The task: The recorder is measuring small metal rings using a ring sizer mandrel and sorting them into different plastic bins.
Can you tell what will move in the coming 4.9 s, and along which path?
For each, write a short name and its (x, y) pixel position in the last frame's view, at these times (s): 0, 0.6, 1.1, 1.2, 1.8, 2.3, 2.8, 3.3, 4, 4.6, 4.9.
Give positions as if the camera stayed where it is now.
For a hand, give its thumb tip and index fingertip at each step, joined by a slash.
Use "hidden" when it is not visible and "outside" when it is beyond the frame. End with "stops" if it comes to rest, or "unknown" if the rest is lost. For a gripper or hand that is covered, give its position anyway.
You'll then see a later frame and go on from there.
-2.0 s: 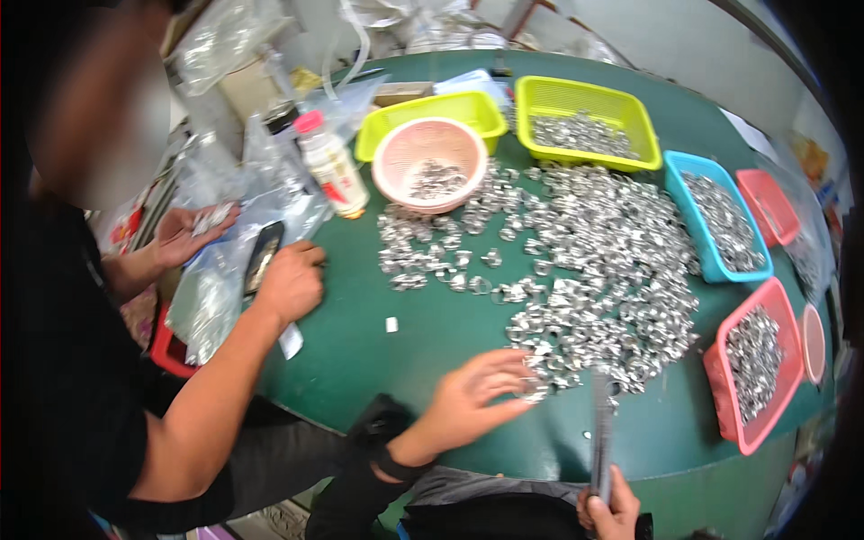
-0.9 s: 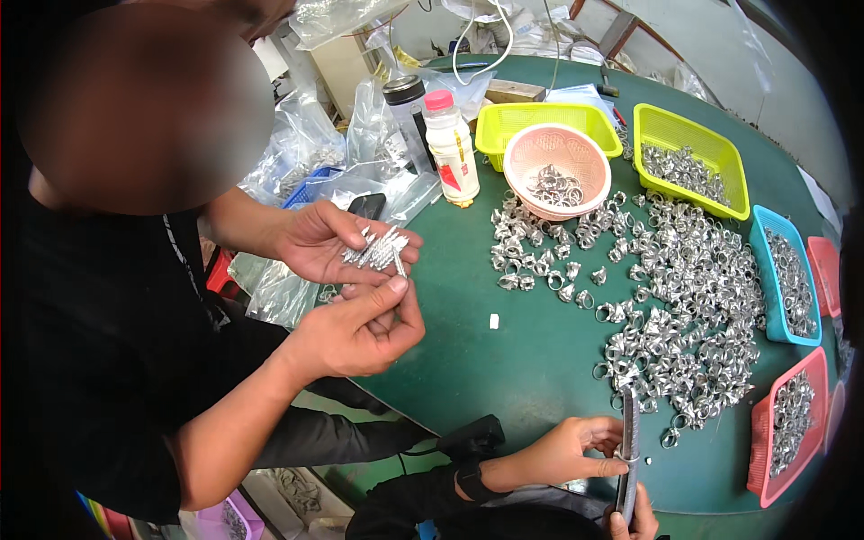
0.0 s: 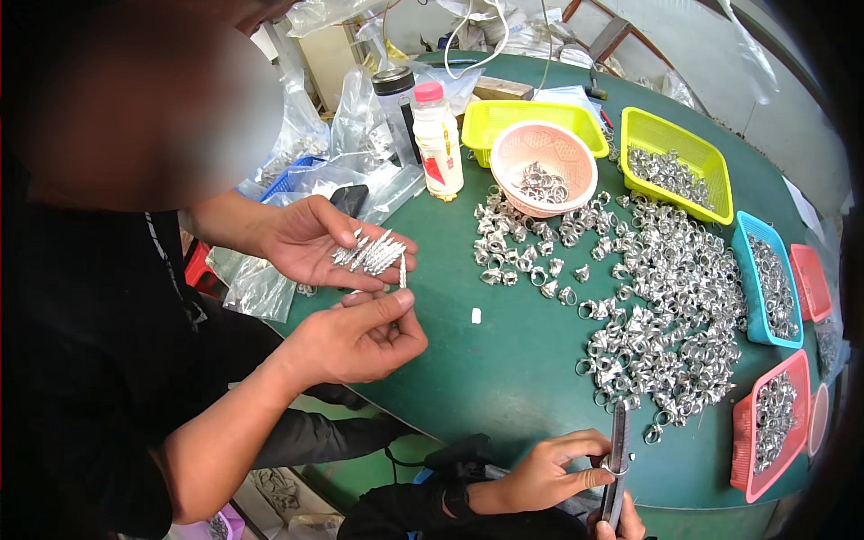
metal ring sizer mandrel: (617, 470) (588, 482) (606, 498) (600, 504) (593, 475) (580, 487) (598, 469) (593, 446) (595, 448) (594, 471) (604, 463)
silver metal ring: (612, 467) (581, 483) (580, 455) (575, 455) (551, 415) (569, 438) (597, 466) (595, 429) (601, 431) (606, 409) (618, 434)
left hand: (607, 480)/(613, 459) (597, 488)/(595, 471) (582, 471)/(594, 443) (578, 472)/(589, 438) (551, 430)/(554, 397) (566, 457)/(571, 421) (588, 480)/(596, 459) (586, 442)/(592, 414) (595, 445)/(601, 418) (601, 417)/(603, 395) (616, 444)/(620, 422)
right hand: (599, 525)/(616, 493) (593, 530)/(601, 498) outside/(614, 513) (606, 539)/(621, 508) (593, 527)/(608, 494) (589, 533)/(601, 499) (593, 522)/(608, 489) (591, 513)/(597, 471) (588, 514)/(600, 474) (586, 529)/(603, 492) (595, 520)/(609, 484)

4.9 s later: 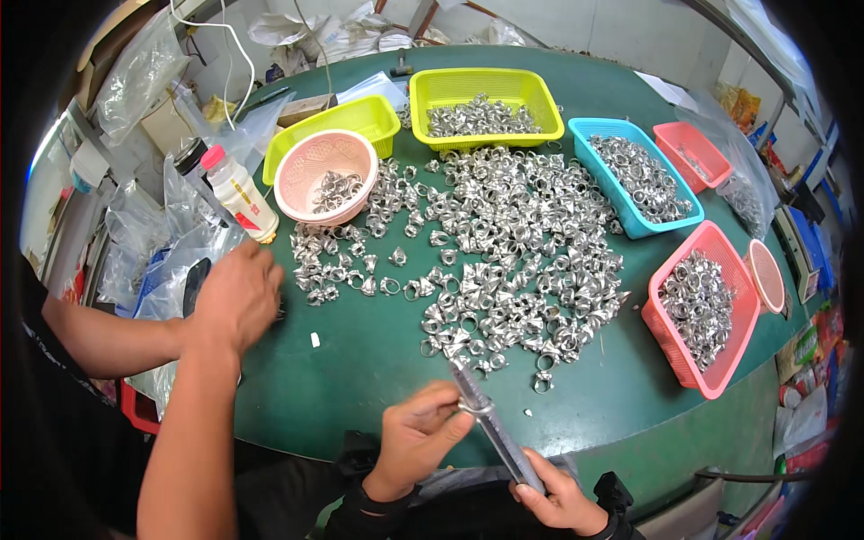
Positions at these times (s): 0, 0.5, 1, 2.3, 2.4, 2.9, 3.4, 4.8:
metal ring sizer mandrel: (497, 431) (496, 417) (591, 428) (577, 426) (567, 427) (589, 398) (576, 383) (556, 362)
silver metal ring: (474, 406) (485, 409) (589, 288) hidden hidden hidden hidden hidden
left hand: (471, 419)/(475, 391) (477, 418)/(478, 392) (601, 314)/(579, 291) (508, 385)/(507, 371) (503, 387)/(499, 372) (512, 400)/(515, 389) (426, 407)/(418, 372) (269, 283)/(256, 267)
right hand: (517, 489)/(515, 448) (512, 484)/(509, 444) (593, 482)/(591, 451) (581, 475)/(584, 442) (575, 477)/(579, 442) (585, 459)/(589, 430) (574, 447)/(578, 421) (556, 425)/(559, 397)

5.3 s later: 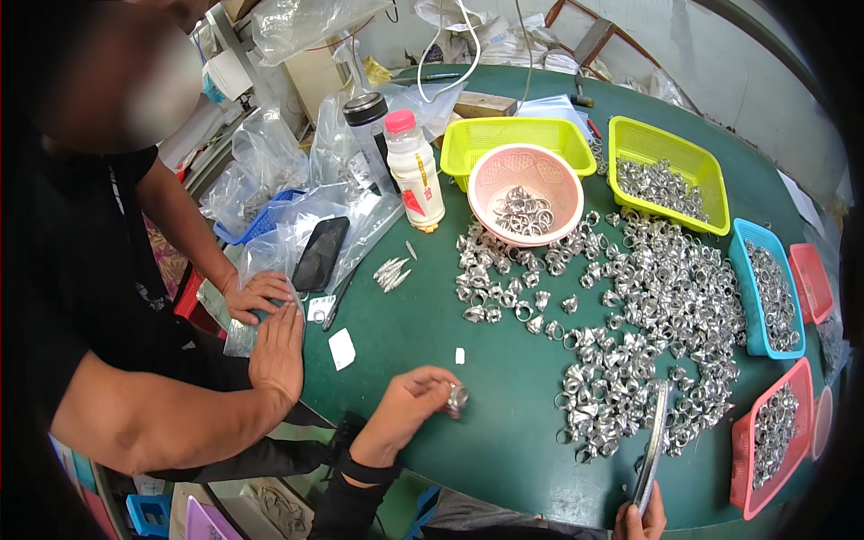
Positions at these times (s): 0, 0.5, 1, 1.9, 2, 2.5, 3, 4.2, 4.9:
metal ring sizer mandrel: (653, 451) (586, 510) (580, 505) (586, 500) (586, 489) (589, 472) (577, 533) (624, 509) (609, 495)
silver metal ring: (456, 397) (561, 461) (581, 474) (584, 490) (590, 494) (589, 476) (553, 396) hidden hidden
silver metal ring: hidden hidden hidden hidden hidden hidden hidden (626, 462) (613, 496)
left hand: (452, 388)/(457, 385) (555, 474)/(569, 447) (579, 481)/(590, 451) (582, 501)/(583, 457) (584, 503)/(586, 464) (586, 502)/(597, 470) (553, 413)/(555, 400) (620, 474)/(637, 445) (606, 517)/(624, 491)
right hand: (633, 508)/(644, 482) outside/(601, 525) outside/(598, 519) outside/(607, 514) outside/(606, 505) (582, 539)/(589, 501) outside outside/(639, 521) outside/(617, 515)

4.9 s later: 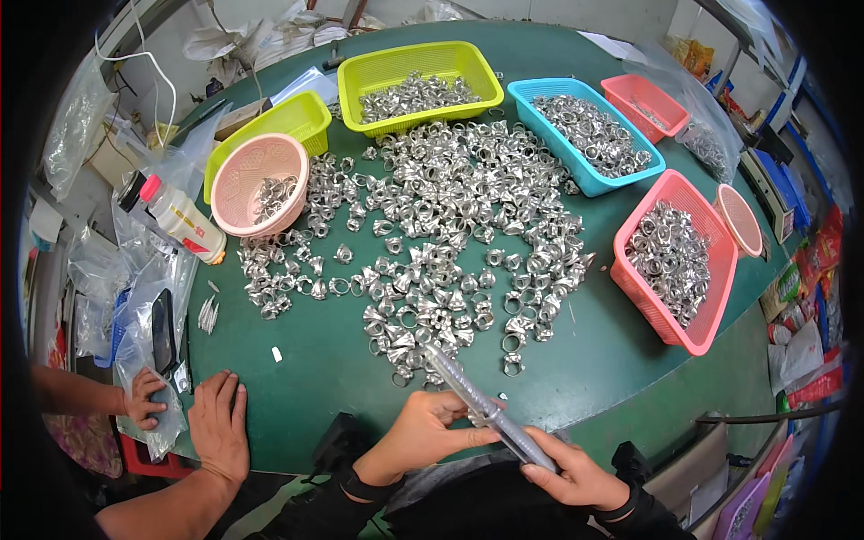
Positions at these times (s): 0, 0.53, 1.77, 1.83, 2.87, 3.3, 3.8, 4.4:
metal ring sizer mandrel: (493, 413) (486, 399) (567, 378) (561, 381) (510, 429) (489, 406) (481, 414) (567, 429)
silver metal ring: (486, 416) (476, 398) hidden hidden hidden hidden hidden hidden
silver metal ring: hidden hidden hidden hidden (446, 391) (483, 411) (471, 410) (493, 305)
left hand: (491, 441)/(498, 405) (481, 411)/(487, 393) (422, 355)/(416, 328) (434, 361)/(423, 346) (445, 411)/(450, 376) (484, 434)/(488, 410) (466, 420)/(468, 407) (480, 302)/(474, 279)
right hand: (526, 475)/(518, 428) (517, 466)/(503, 429) (581, 436)/(573, 405) (575, 438)/(568, 406) (549, 469)/(542, 430) (523, 467)/(508, 430) (513, 471)/(503, 427) (585, 476)/(585, 439)

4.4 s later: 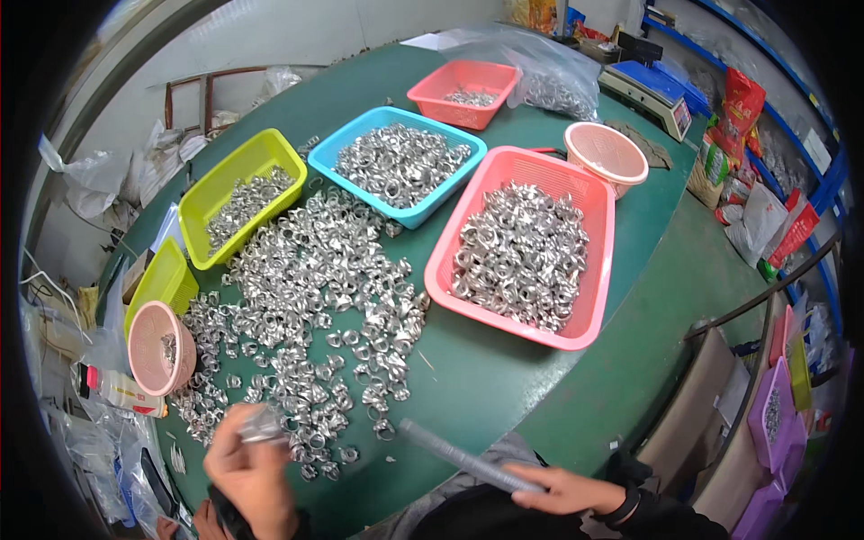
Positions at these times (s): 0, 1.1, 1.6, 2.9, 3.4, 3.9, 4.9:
metal ring sizer mandrel: (473, 464) (439, 481) (415, 489) (487, 451) (506, 413) (485, 406) (451, 440)
silver metal ring: hidden (341, 468) (405, 500) hidden hidden hidden hidden
left hand: (242, 432)/(244, 409) (336, 471)/(344, 453) (393, 506)/(390, 476) (501, 346)/(483, 291) (390, 419)/(379, 393) (373, 435)/(366, 429) (335, 457)/(327, 454)
right hand: (515, 500)/(499, 467) (496, 506)/(473, 475) (474, 518)/(446, 484) (522, 489)/(510, 458) (532, 462)/(521, 432) (515, 457)/(512, 447) (485, 490)/(474, 457)

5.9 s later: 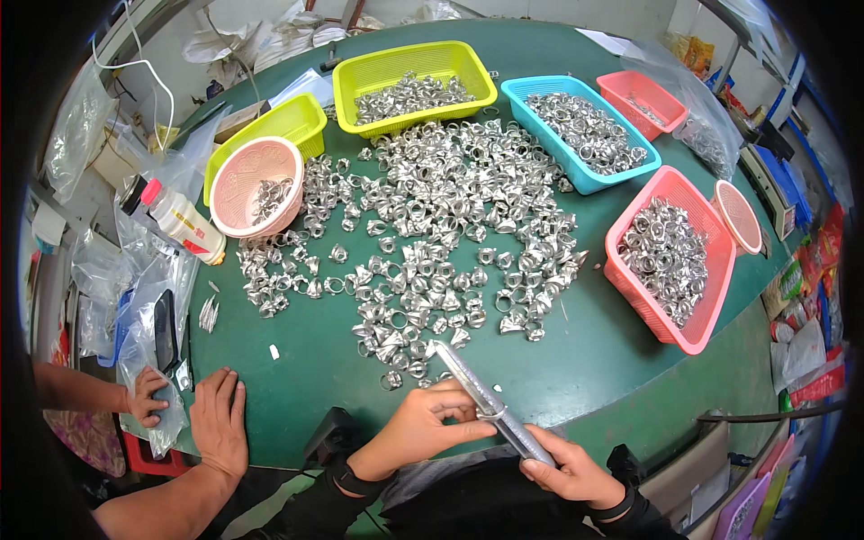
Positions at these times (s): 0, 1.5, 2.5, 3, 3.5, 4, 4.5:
metal ring sizer mandrel: (494, 409) (601, 398) (479, 434) (473, 411) (516, 446) (600, 400) (537, 417)
silver metal ring: hidden hidden (472, 439) (467, 418) (379, 368) hidden hidden
left hand: (490, 431)/(490, 404) (480, 329)/(485, 314) (462, 441)/(473, 410) (466, 446)/(468, 408) (381, 375)/(375, 355) (531, 303)/(530, 289) (479, 375)/(480, 349)
right hand: (527, 466)/(517, 430) (603, 450)/(599, 420) (531, 470)/(518, 432) (508, 472)/(498, 435) (545, 489)/(539, 451) (596, 455)/(594, 425) (574, 469)/(570, 434)

